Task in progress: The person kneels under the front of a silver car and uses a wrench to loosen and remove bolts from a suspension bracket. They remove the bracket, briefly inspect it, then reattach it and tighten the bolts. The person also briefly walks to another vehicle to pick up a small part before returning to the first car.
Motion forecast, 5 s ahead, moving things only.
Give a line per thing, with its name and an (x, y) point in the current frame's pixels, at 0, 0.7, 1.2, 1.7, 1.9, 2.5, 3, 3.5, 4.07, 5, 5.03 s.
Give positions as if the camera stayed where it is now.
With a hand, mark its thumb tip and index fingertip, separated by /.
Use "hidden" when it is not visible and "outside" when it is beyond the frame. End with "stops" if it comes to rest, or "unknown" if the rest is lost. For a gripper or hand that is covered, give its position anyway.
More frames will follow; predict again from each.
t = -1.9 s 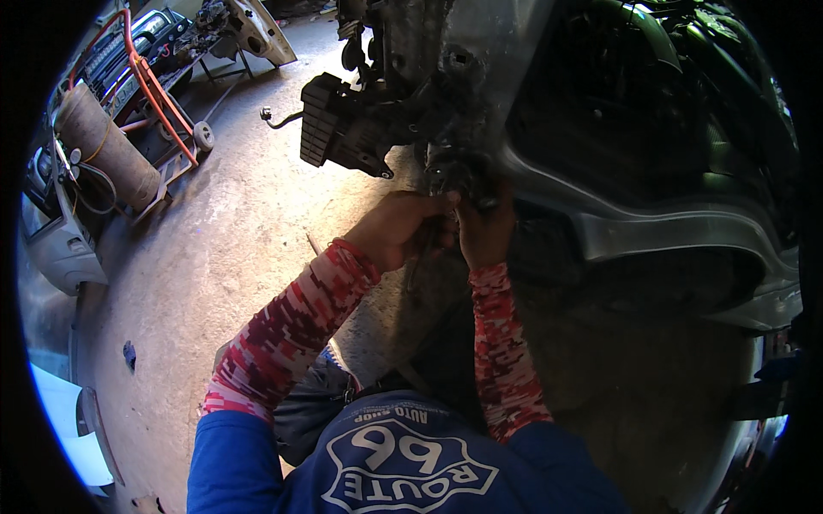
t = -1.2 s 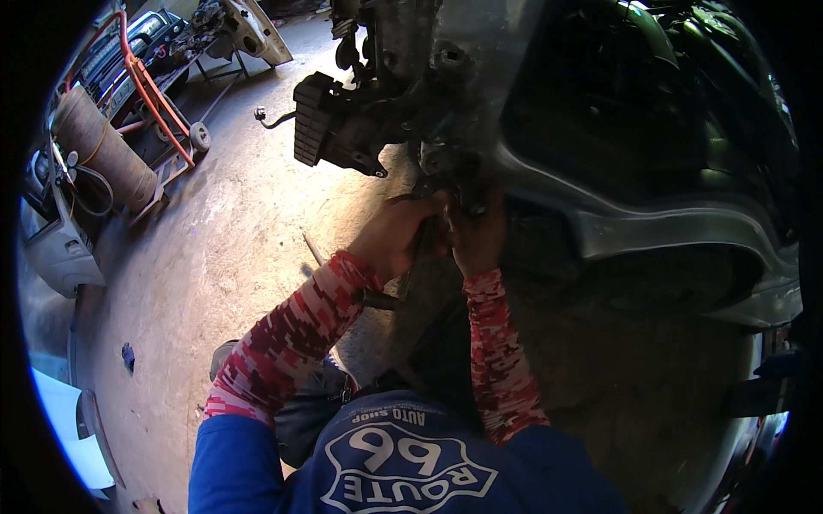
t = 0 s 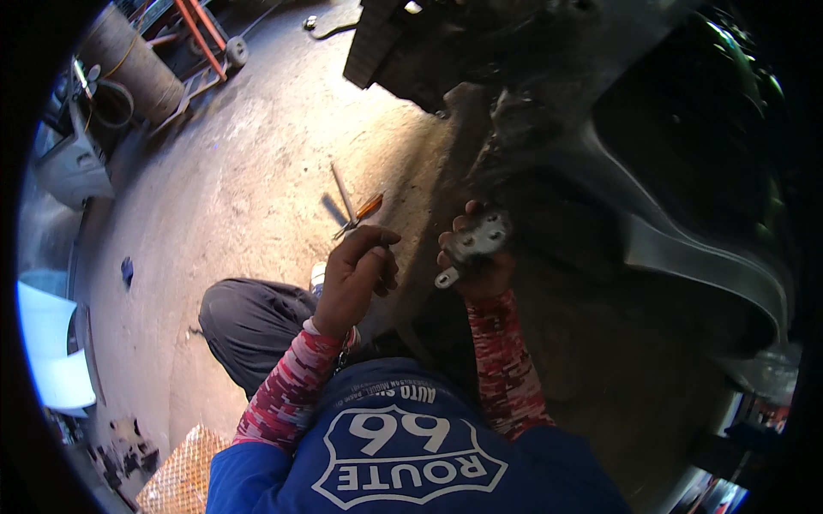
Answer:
gray metal hinge bracket: (473, 244) (371, 246) (281, 254) (225, 284) (224, 272) (243, 284) (259, 279) (261, 278) (265, 268) (443, 230) (457, 222)
L-shaped socket wrench: hidden (254, 266) (219, 308) hidden hidden hidden hidden hidden hidden (397, 247) (406, 240)
left hand: (377, 251)/(394, 241) (233, 248)/(244, 233) (207, 248)/(216, 262) (214, 289)/(217, 293) (212, 283)/(218, 286) (229, 281)/(237, 295) (248, 303)/(249, 288) (250, 294)/(247, 283) (247, 277)/(243, 261) (410, 219)/(422, 210) (420, 213)/(432, 206)
right hand: (488, 230)/(469, 203) (380, 222)/(356, 233) (282, 226)/(271, 247) (236, 261)/(239, 281) (243, 254)/(250, 274) (248, 274)/(258, 287) (252, 288)/(251, 265) (266, 286)/(252, 254) (270, 280)/(263, 242) (412, 268)/(429, 233) (424, 261)/(440, 227)

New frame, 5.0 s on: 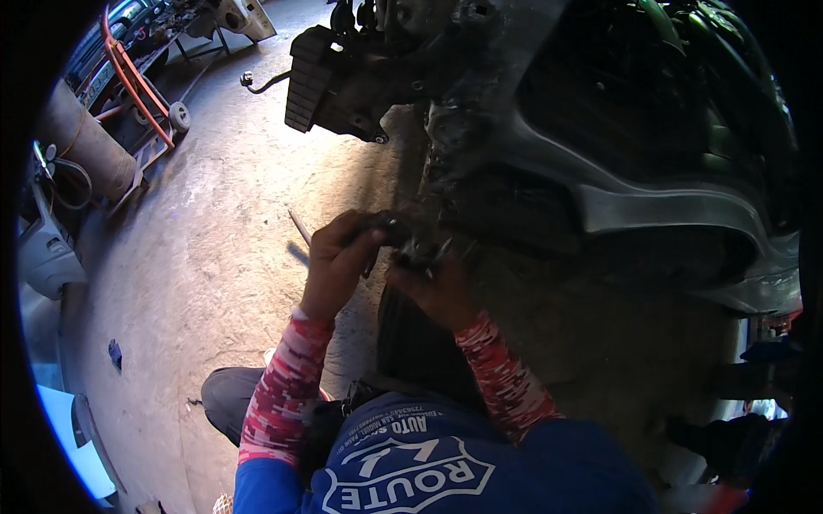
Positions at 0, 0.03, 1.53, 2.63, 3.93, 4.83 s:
gray metal hinge bracket: (405, 240) (415, 230) (481, 154) (464, 161) (377, 258) (414, 199)
left hand: (375, 237)/(383, 228) (382, 231)/(391, 222) (454, 144)/(425, 150) (434, 140)/(433, 140) (339, 208)/(341, 200) (371, 172)/(372, 175)
right hand: (387, 278)/(394, 246) (395, 269)/(402, 238) (471, 178)/(478, 155) (450, 179)/(456, 165) (478, 250)/(474, 225) (452, 205)/(445, 187)

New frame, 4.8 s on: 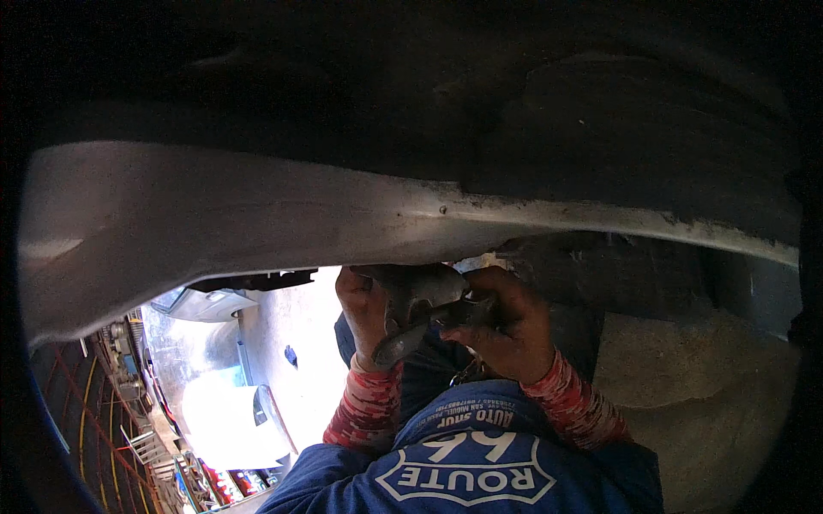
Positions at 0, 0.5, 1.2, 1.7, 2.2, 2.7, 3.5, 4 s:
gray metal hinge bracket: (422, 303) (439, 268) (451, 300) (491, 306) (504, 301) (505, 302) (511, 290) (490, 295)
L-shaped socket wrench: hidden hidden (432, 384) (463, 346) (447, 338) (433, 331) stops
left hand: (378, 265)/(386, 262) (398, 251)/(414, 237) (416, 337)/(424, 334) (458, 322)/(467, 318) (453, 296)/(455, 293) (479, 305)/(483, 298) (477, 300)/(469, 296) (480, 293)/(500, 296)
right hand: (446, 333)/(455, 285) (442, 311)/(447, 276) (463, 305)/(455, 321) (494, 308)/(487, 320) (507, 301)/(500, 310) (509, 297)/(501, 298) (509, 301)/(507, 303) (508, 300)/(500, 303)

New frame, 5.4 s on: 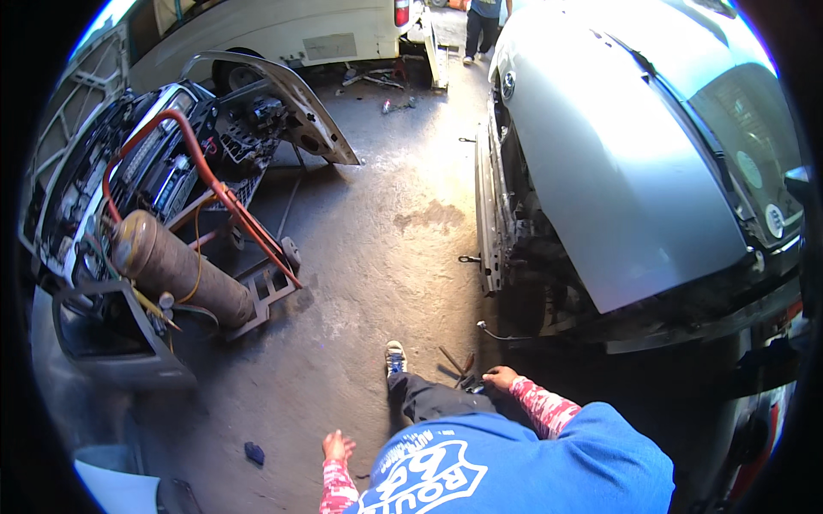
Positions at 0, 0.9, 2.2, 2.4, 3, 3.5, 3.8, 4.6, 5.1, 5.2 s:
left hand: (338, 429)/(340, 430) (290, 225)/(289, 234) (458, 84)/(455, 88) (464, 77)/(459, 79) (468, 72)/(464, 75) (474, 68)/(471, 70) (493, 69)/(491, 72) (498, 61)/(496, 64) (491, 64)/(489, 66) (487, 63)/(485, 65)
right hand: (482, 377)/(487, 375) (430, 188)/(435, 195) (464, 136)/(464, 146) (490, 118)/(490, 126) (468, 94)/(469, 101) (476, 84)/(479, 92) (483, 81)/(483, 90) (467, 65)/(465, 71) (481, 76)/(476, 83) (493, 84)/(492, 91)

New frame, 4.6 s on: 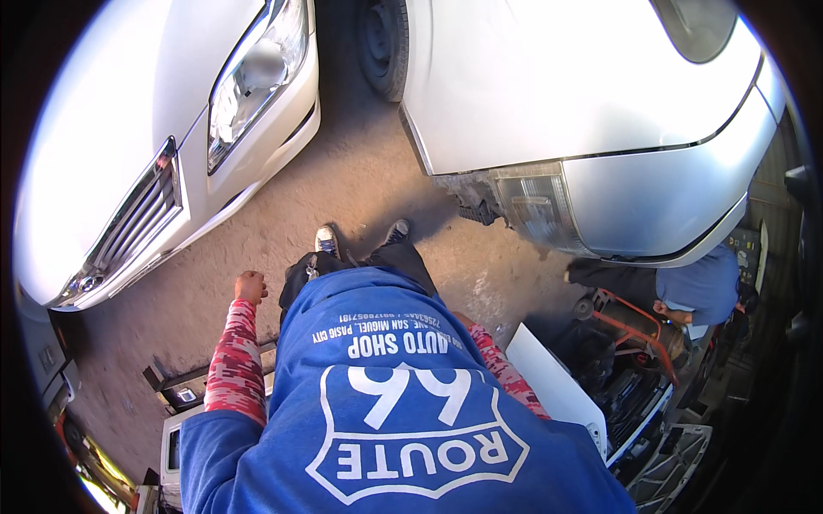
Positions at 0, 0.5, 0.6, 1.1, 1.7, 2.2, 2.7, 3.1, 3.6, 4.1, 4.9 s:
left hand: (260, 273)/(260, 273) (291, 282)/(293, 285) (291, 293)/(293, 296) (325, 293)/(321, 298) (336, 276)/(332, 277) (312, 299)/(312, 302) (360, 337)/(360, 339) (384, 336)/(374, 340) (406, 326)/(393, 326) (462, 214)/(453, 204) (473, 198)/(461, 191)
right hand: (437, 316)/(433, 311) (454, 272)/(464, 272) (463, 239)/(479, 234) (457, 211)/(481, 206) (434, 297)/(437, 293) (443, 305)/(445, 296) (464, 288)/(466, 275) (471, 296)/(473, 284) (457, 302)/(460, 281) (474, 294)/(474, 284) (472, 292)/(474, 283)

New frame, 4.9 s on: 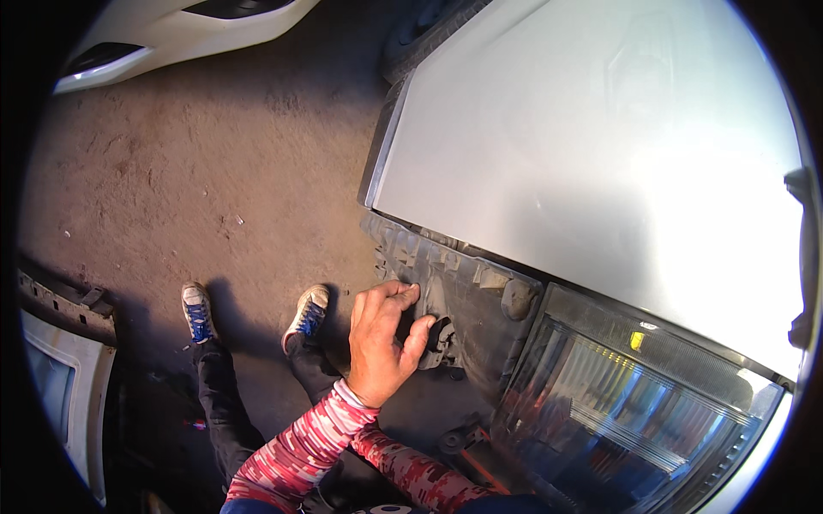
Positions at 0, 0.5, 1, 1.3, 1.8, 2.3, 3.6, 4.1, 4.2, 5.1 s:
left hand: (428, 318)/(416, 292) (427, 319)/(413, 287) (254, 398)/(233, 374) (226, 452)/(202, 417) (115, 378)/(112, 354) (176, 383)/(172, 357) (384, 414)/(376, 392) (489, 389)/(472, 380) (511, 379)/(498, 371) (569, 388)/(557, 389)
right hand: (335, 421)/(344, 408) (320, 412)/(330, 401) (325, 418)/(336, 394) (326, 459)/(344, 444) (348, 474)/(354, 455) (359, 467)/(355, 461) (405, 504)/(398, 501) (462, 490)/(456, 487) (454, 496)/(446, 493) (557, 438)/(553, 436)

